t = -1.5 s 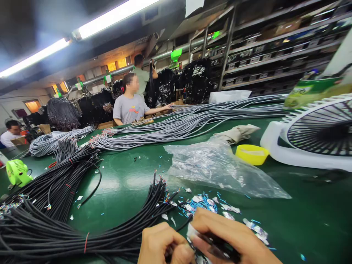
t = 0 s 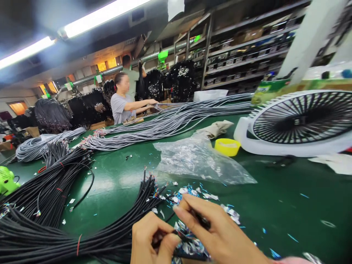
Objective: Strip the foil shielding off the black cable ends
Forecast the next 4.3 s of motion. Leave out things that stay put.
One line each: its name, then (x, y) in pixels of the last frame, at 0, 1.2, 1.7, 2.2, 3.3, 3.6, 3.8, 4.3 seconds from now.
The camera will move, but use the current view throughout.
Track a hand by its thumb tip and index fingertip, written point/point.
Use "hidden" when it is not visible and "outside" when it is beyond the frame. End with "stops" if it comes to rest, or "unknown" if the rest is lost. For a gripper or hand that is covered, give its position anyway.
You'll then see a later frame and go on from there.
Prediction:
small black snips: (199, 218) hidden hidden (197, 226) (200, 196) (200, 187) (199, 189) (196, 198)
black cable with foil end: (177, 235) hidden hidden (164, 224) (183, 258) (177, 244) stops

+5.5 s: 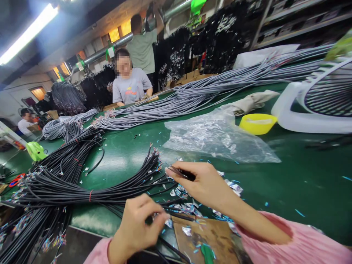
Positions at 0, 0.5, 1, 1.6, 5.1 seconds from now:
small black snips: (183, 174) (181, 176) (181, 176) (185, 176) (184, 182)
black cable with foil end: (154, 219) (155, 243) (177, 231) (159, 179) (163, 184)
left hand: (166, 212)/(164, 215) outside (179, 234)/(177, 227) (159, 179)/(162, 185) (163, 182)/(168, 196)
right hand: (167, 169)/(180, 183) (165, 171)/(176, 183) (166, 172)/(176, 184) (163, 171)/(169, 184) (162, 182)/(165, 191)

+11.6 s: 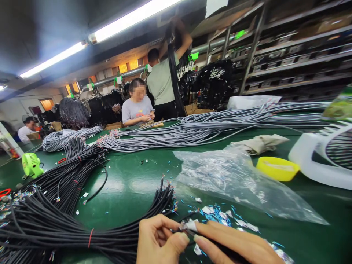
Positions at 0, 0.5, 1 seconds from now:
black cable with foil end: (183, 230) (190, 241) (194, 250)
left hand: (185, 233)/(176, 230) (192, 247)/(181, 235) (192, 256)/(189, 250)

